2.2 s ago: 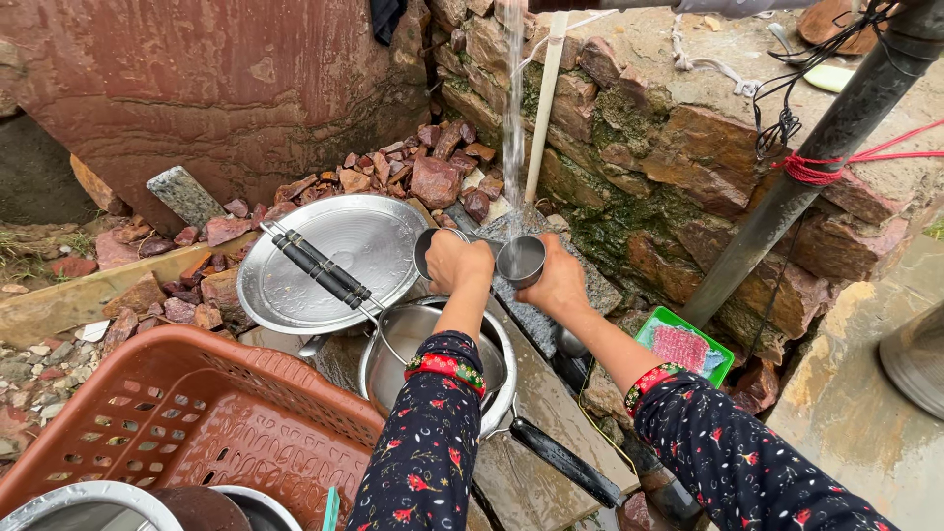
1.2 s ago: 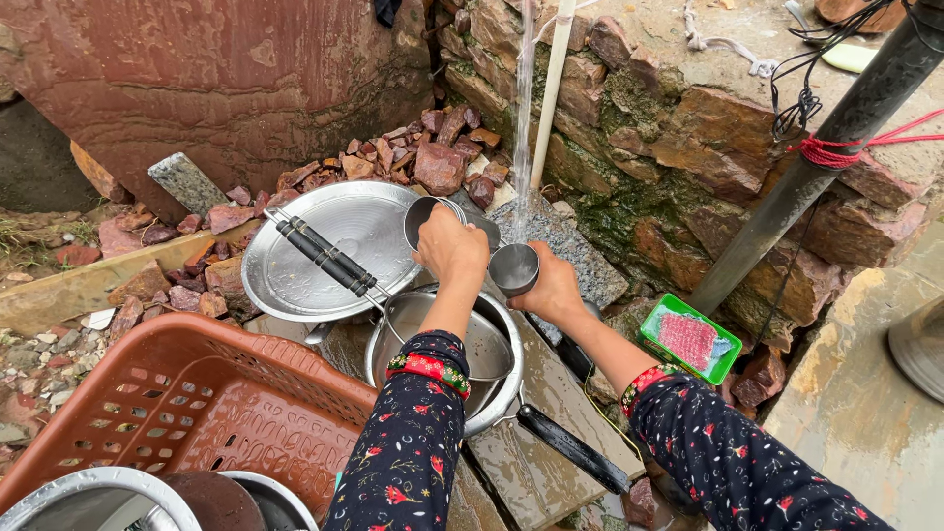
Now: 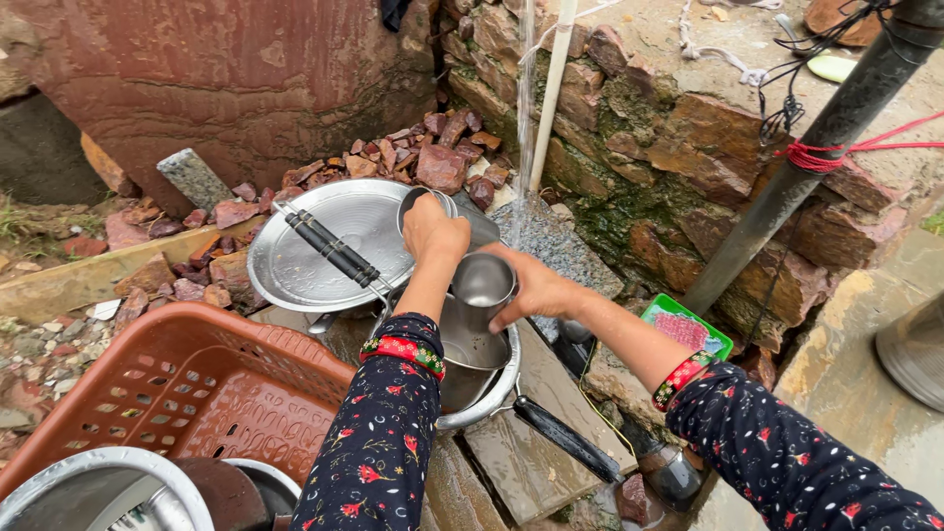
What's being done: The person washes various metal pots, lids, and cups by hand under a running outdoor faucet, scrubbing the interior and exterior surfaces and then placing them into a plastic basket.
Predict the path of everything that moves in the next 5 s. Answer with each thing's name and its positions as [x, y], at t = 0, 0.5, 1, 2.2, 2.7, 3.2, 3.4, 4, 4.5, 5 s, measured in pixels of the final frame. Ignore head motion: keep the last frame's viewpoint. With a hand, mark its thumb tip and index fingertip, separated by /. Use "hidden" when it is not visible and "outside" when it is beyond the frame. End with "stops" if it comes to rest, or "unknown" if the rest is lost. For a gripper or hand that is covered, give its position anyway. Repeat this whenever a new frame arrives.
steel tumbler: [482, 286] [465, 331] stops
steel tumbler: [484, 232] [514, 243] [526, 250] [542, 240] [481, 269] [473, 312] stops
steel tumbler: hidden hidden [491, 227] [484, 239] [451, 222] [502, 235] [516, 239] [514, 233] [510, 234] [522, 248]
steel tumbler: [423, 212] [466, 223] [440, 212] [435, 225] [398, 210] [457, 214] [487, 218] [421, 222] [418, 228] [434, 222]
left hand: [455, 223]/[440, 218] [496, 232]/[476, 225] [468, 217]/[454, 209] [468, 231]/[456, 229] [436, 210]/[421, 209] [484, 217]/[470, 218] [507, 217]/[491, 216] [457, 219]/[451, 222] [457, 225]/[448, 226] [467, 226]/[455, 218]
right hand: [495, 332]/[470, 261] [503, 282]/[517, 213] [521, 287]/[534, 233] [538, 266]/[510, 230] [477, 283]/[496, 237] [489, 276]/[507, 201] [507, 276]/[520, 213] [509, 268]/[535, 220] [527, 265]/[526, 211] [537, 268]/[522, 223]

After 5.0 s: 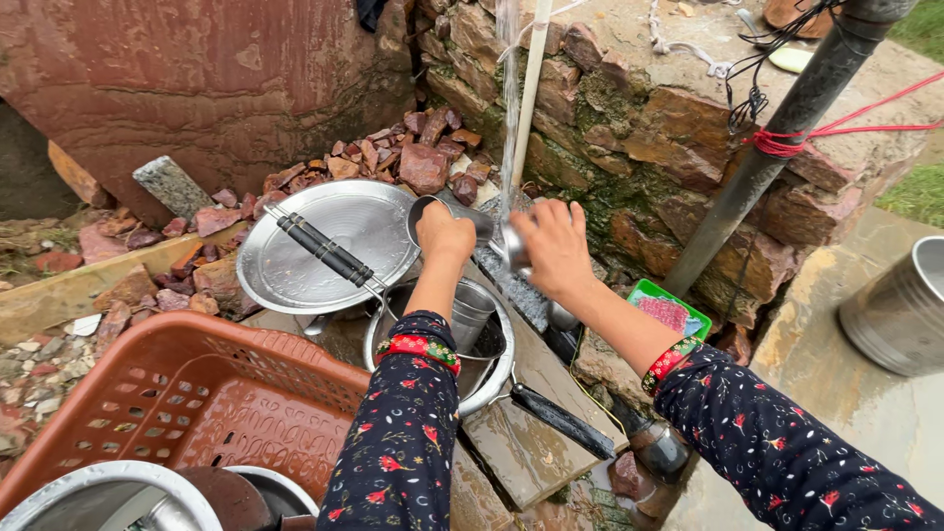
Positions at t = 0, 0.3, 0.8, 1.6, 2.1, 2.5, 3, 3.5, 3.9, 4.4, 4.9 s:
steel tumbler: [518, 243] [490, 258] [476, 304] [476, 304] [476, 304] [476, 304] [476, 304] [476, 304] [476, 304] hidden hidden
steel tumbler: [476, 224] [465, 219] [495, 228] [514, 227] [528, 219] [578, 209] [610, 217] [516, 220] [492, 231] [471, 279] [481, 281]
steel tumbler: [428, 220] [411, 216] [441, 213] [438, 193] [464, 221] [521, 245] [527, 248] [482, 278] [477, 288] [466, 298] hidden
left hand: [460, 223]/[448, 216] [448, 219]/[436, 217] [470, 215]/[455, 211] [469, 210]/[462, 204] [497, 246]/[485, 233] [522, 253]/[528, 253] [495, 230]/[487, 226] [476, 252]/[475, 241] [465, 309]/[467, 294] [432, 273]/[429, 263] [241, 385]/[248, 363]
right hand: [531, 262]/[515, 219] [475, 284]/[504, 238] [491, 269]/[513, 196] [507, 262]/[529, 218] [554, 243]/[538, 196] [582, 219]/[552, 189] [605, 243]/[592, 190] [494, 233]/[544, 170] [482, 226]/[519, 207] [465, 281]/[491, 247] [268, 360]/[271, 349]

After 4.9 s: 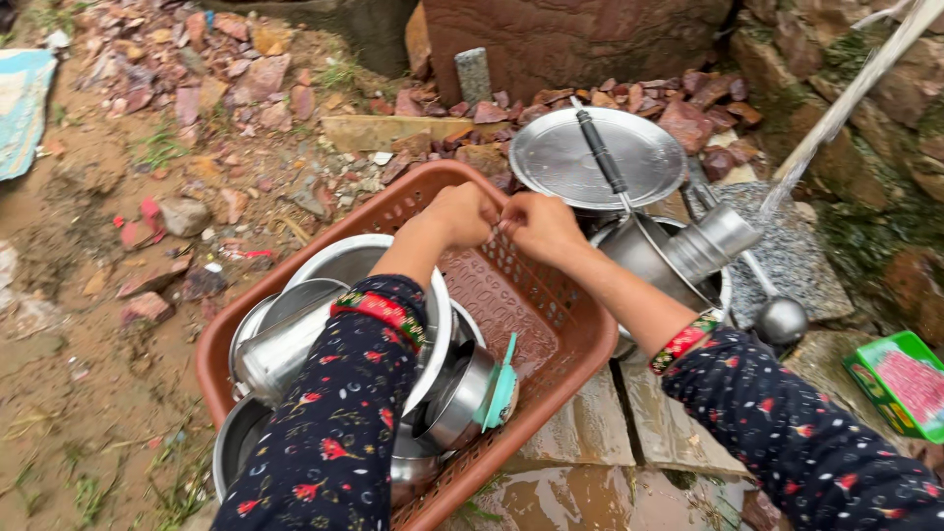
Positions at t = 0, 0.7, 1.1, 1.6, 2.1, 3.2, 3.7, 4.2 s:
left hand: [483, 235]/[491, 223] [531, 213]/[530, 193] [706, 153]/[683, 150] [862, 57]/[848, 60] outside outside outside outside
right hand: [506, 227]/[509, 221] [558, 205]/[564, 200] [793, 160]/[796, 162] [902, 40]/[888, 44] outside outside unknown

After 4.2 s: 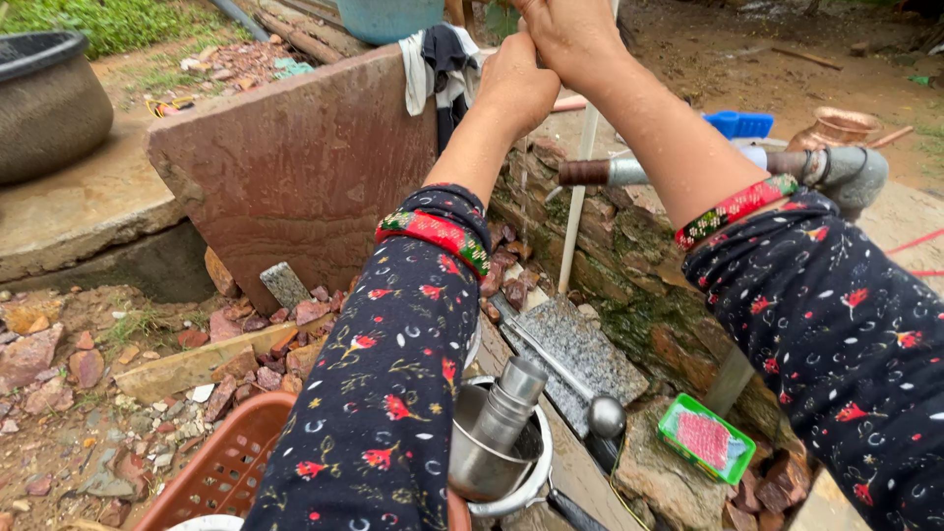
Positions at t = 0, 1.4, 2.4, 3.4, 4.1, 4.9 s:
steel tumbler: [522, 381] [522, 381] [571, 365] [628, 279] [629, 261] [626, 269]
steel saucepan with black handle: [487, 450] [487, 450] [560, 440] [612, 345] [603, 304] [606, 314]
pressure cooker with black handle: [501, 494] [501, 485] [555, 484] [604, 382] [593, 348] [590, 349]
left hand: [547, 76]/[544, 52] [461, 382]/[432, 403] [504, 376]/[486, 391] [554, 293]/[552, 310] [559, 274]/[568, 280] [526, 358]/[495, 371]
right hand: outside [539, 430]/[553, 468] [635, 476]/[634, 459] [684, 380]/[677, 366] [660, 369]/[667, 345] [642, 370]/[657, 348]

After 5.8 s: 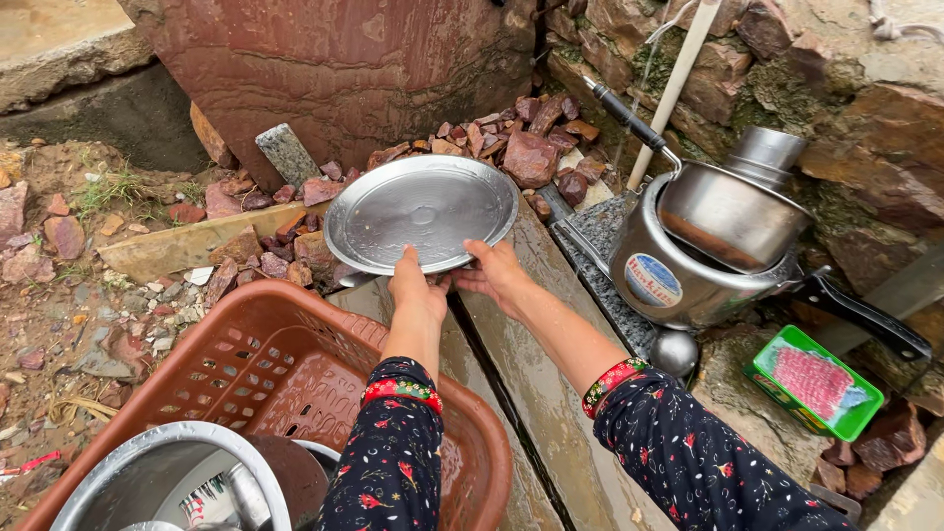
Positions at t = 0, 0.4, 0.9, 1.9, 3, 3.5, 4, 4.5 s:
round steel plate: [422, 214] [418, 199] [417, 181] stops
large steel bowl with nested pans: [177, 487] [177, 487] [177, 487] [177, 487] outside outside outside [230, 530]
steel canister with lid and wire handle: hidden hidden outside hidden outside [239, 517] [244, 512] [250, 497]
left hand: [408, 245]/[415, 247] [400, 234]/[396, 240] [431, 241]/[418, 268] [274, 392]/[275, 374] [113, 495]/[100, 498] [153, 476]/[128, 468] [152, 470]/[146, 503] [146, 462]/[122, 497]
right hand: [469, 242]/[467, 239] [456, 239]/[460, 245] [469, 258]/[504, 251] [316, 404]/[328, 398] [317, 389]/[331, 378] [312, 357]/[334, 357] [312, 357]/[343, 359] [340, 361]/[372, 383]

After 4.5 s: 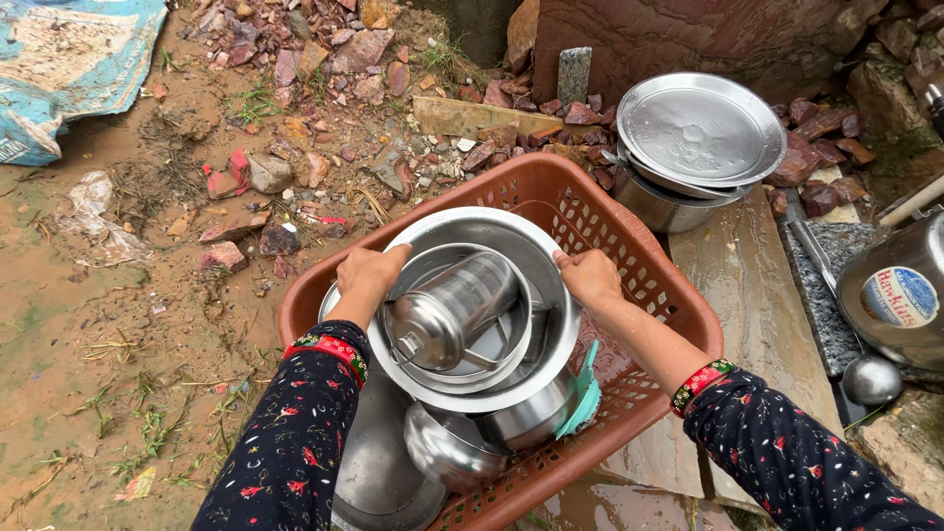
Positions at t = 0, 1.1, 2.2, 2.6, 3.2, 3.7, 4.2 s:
large steel bowl with nested pans: [472, 307] [795, 271] [734, 311] [737, 324] [760, 324] stops
steel canister with lid and wire handle: [451, 310] [794, 219] [726, 282] [728, 317] [765, 315] [814, 299] [823, 290]
left hand: [408, 246]/[374, 264] [656, 186]/[625, 176] [652, 263]/[650, 247] [642, 270]/[634, 266] [765, 358]/[727, 275] [815, 333]/[763, 279] [830, 226]/[779, 234]
right hand: [554, 253]/[566, 284] [930, 208]/outside [832, 288]/[857, 308] [835, 287]/[854, 304] [802, 307]/[811, 291] [809, 363]/[809, 259] [805, 285]/[843, 228]

